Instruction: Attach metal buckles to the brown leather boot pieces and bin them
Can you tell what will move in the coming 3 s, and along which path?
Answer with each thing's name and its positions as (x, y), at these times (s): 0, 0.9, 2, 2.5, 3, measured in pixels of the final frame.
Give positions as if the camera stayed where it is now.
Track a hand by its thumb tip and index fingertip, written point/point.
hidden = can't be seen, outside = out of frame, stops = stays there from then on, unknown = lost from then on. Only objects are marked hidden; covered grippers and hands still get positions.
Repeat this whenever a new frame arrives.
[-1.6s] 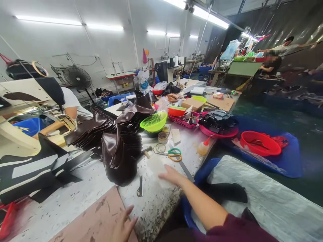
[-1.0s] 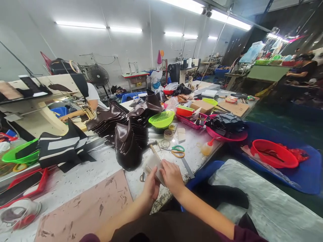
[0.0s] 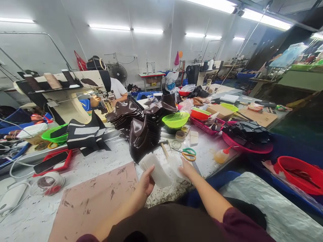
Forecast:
stack of white sheets: (154, 170) (151, 168) (152, 177) (145, 176) (148, 177)
single translucent white sheet: (175, 165) hidden hidden (186, 162) hidden
left hand: (154, 166)/(153, 163) (154, 166)/(155, 163) (152, 169)/(155, 165) (144, 167)/(146, 164) (143, 164)/(146, 163)
right hand: (174, 162)/(176, 156) (155, 179)/(152, 169) (156, 172)/(157, 171) (184, 153)/(184, 153) unknown

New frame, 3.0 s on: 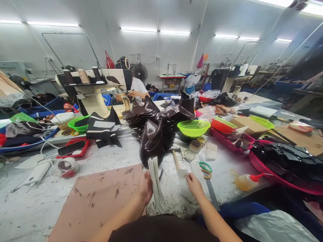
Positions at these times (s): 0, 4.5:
stack of white sheets: (156, 183) (182, 173)

